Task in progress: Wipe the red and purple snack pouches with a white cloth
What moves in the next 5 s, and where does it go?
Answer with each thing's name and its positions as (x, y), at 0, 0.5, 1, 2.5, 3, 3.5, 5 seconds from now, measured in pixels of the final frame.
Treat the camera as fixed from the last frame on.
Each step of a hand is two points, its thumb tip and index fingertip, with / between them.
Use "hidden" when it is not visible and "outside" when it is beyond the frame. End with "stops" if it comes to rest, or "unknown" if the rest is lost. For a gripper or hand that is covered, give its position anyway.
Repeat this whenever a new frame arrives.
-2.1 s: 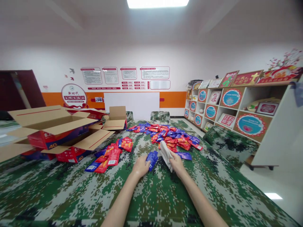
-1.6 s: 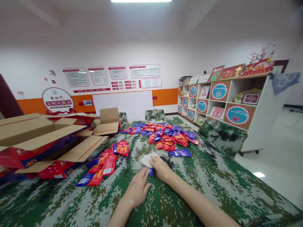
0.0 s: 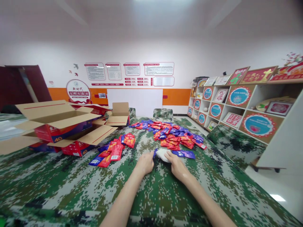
white cloth: (163, 155) (169, 165) (179, 149) (188, 158) (188, 158) (188, 158) (182, 162)
purple snack pouch: (155, 154) (137, 154) (121, 154) stops
pile of red and purple pouches: (174, 135) (174, 135) (174, 135) (173, 135) (171, 134) (166, 137) (163, 139)
right hand: (174, 163)/(165, 154) (183, 176)/(171, 166) (192, 161)/(181, 150) (192, 133)/(190, 133) unknown

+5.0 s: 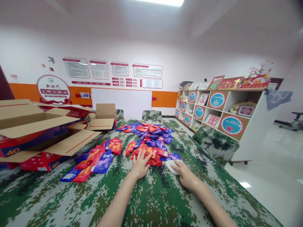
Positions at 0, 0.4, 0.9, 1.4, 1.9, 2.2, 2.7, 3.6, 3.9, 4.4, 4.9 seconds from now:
white cloth: (171, 166) (175, 163) (164, 169) (150, 164) (135, 166) (136, 163) (141, 164) (147, 167) (140, 176) (142, 164) (143, 167)
red snack pouch: hidden (140, 163) (143, 176) (142, 179) (141, 181) (141, 180) (141, 180) (144, 183) (145, 188) (144, 181) (144, 182)
left hand: (148, 166)/(152, 153) (139, 171)/(142, 162) (143, 186)/(144, 175) (140, 198)/(148, 186) (138, 197)/(146, 188) (137, 197)/(146, 191) (139, 199)/(145, 190) (140, 194)/(144, 184) (141, 199)/(148, 191) (141, 197)/(147, 188) (144, 198)/(146, 190)
right hand: (185, 178)/(173, 166) (189, 175)/(178, 163) (177, 181)/(167, 168) (164, 177)/(153, 164) (140, 172)/(136, 169) (144, 169)/(136, 165) (145, 171)/(141, 169) (158, 178)/(148, 167) (146, 188)/(139, 176) (149, 173)/(141, 166) (147, 175)/(144, 168)

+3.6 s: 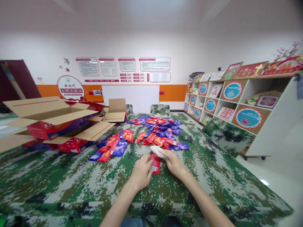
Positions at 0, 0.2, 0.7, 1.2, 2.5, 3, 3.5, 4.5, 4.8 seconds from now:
white cloth: (158, 151) (151, 159) (153, 149) (154, 152) (161, 154) (161, 155) (157, 155) (148, 154) (149, 151)
red snack pouch: (155, 164) (156, 168) (155, 163) (155, 163) (131, 130) stops
red snack pouch: (141, 137) (141, 137) (141, 137) (141, 137) (141, 137) (141, 137) (139, 140) (154, 165) (154, 162)
left hand: (153, 171)/(156, 164) (154, 175)/(159, 169) (153, 174)/(158, 168) (156, 174)/(158, 169) (132, 130)/(134, 128) (139, 132)/(143, 128) (141, 135)/(144, 134) (154, 172)/(157, 163) (152, 172)/(157, 162)
right hand: (168, 160)/(158, 151) (157, 168)/(151, 159) (160, 156)/(152, 150) (158, 158)/(155, 153) (169, 161)/(163, 154) (171, 163)/(163, 155) unknown

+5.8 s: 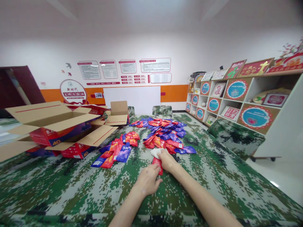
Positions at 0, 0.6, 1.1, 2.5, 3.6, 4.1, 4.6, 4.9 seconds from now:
white cloth: (156, 153) (160, 154) (147, 159) (152, 155) (160, 156) (166, 157) (173, 153) (172, 154)
red snack pouch: (158, 166) (151, 164) (153, 170) (151, 165) (128, 135) stops
red snack pouch: hidden hidden hidden hidden (150, 137) (153, 138) (155, 142) (159, 166)
left hand: (162, 180)/(162, 170) (145, 169)/(149, 165) (150, 182)/(156, 172) (158, 177)/(152, 163) (130, 137)/(130, 134) (152, 145)/(151, 140) (148, 146)/(149, 148) (151, 168)/(148, 172)
right hand: (160, 159)/(157, 156) (169, 161)/(158, 151) (152, 169)/(145, 163) (163, 163)/(153, 154) (168, 161)/(162, 155) (173, 162)/(165, 153) (179, 157)/(173, 146) (177, 157)/(172, 146)

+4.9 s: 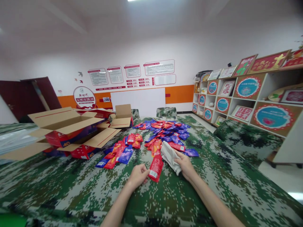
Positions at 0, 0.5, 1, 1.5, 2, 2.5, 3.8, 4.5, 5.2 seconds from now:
white cloth: (169, 156) (150, 167) (155, 157) (151, 169) (155, 158) (168, 160) (151, 172) (155, 156) (157, 156)
red snack pouch: (156, 168) (153, 177) (153, 171) (153, 178) (154, 172) (156, 162) (157, 182) (154, 172) (155, 172)
left hand: (149, 170)/(146, 174) (154, 189)/(159, 181) (152, 189)/(159, 178) (152, 188)/(158, 184) (157, 193)/(159, 179) (159, 181)/(162, 166) (158, 194)/(162, 183) (156, 193)/(162, 182) (156, 193)/(162, 181)
right hand: (174, 160)/(170, 148) (157, 181)/(148, 169) (161, 163)/(154, 157) (158, 183)/(150, 170) (162, 164)/(155, 158) (174, 165)/(169, 153) (165, 181)/(151, 171) (163, 160)/(154, 156) (161, 163)/(156, 157)

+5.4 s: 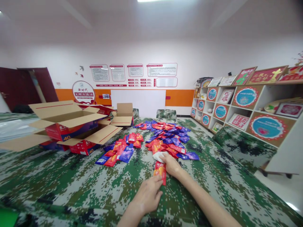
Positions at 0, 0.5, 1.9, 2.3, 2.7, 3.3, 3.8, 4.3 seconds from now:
white cloth: (159, 156) (167, 161) (166, 164) (168, 162) (171, 162) (176, 157) (175, 160) (171, 163)
red snack pouch: (160, 173) (162, 170) (123, 144) stops
red snack pouch: hidden hidden (159, 153) (159, 153) (161, 154) (161, 149) (159, 170) (158, 164)
left hand: (162, 195)/(166, 184) (163, 182)/(165, 169) (124, 144)/(124, 143) (151, 146)/(151, 138) (160, 153)/(159, 143) (157, 151)/(160, 153) (157, 184)/(164, 183) (160, 176)/(166, 172)
right hand: (166, 162)/(159, 156) (179, 171)/(168, 160) (178, 172)/(167, 165) (180, 172)/(170, 163) (183, 172)/(173, 163) (187, 168)/(178, 155) (186, 170)/(177, 158) (182, 172)/(173, 163)

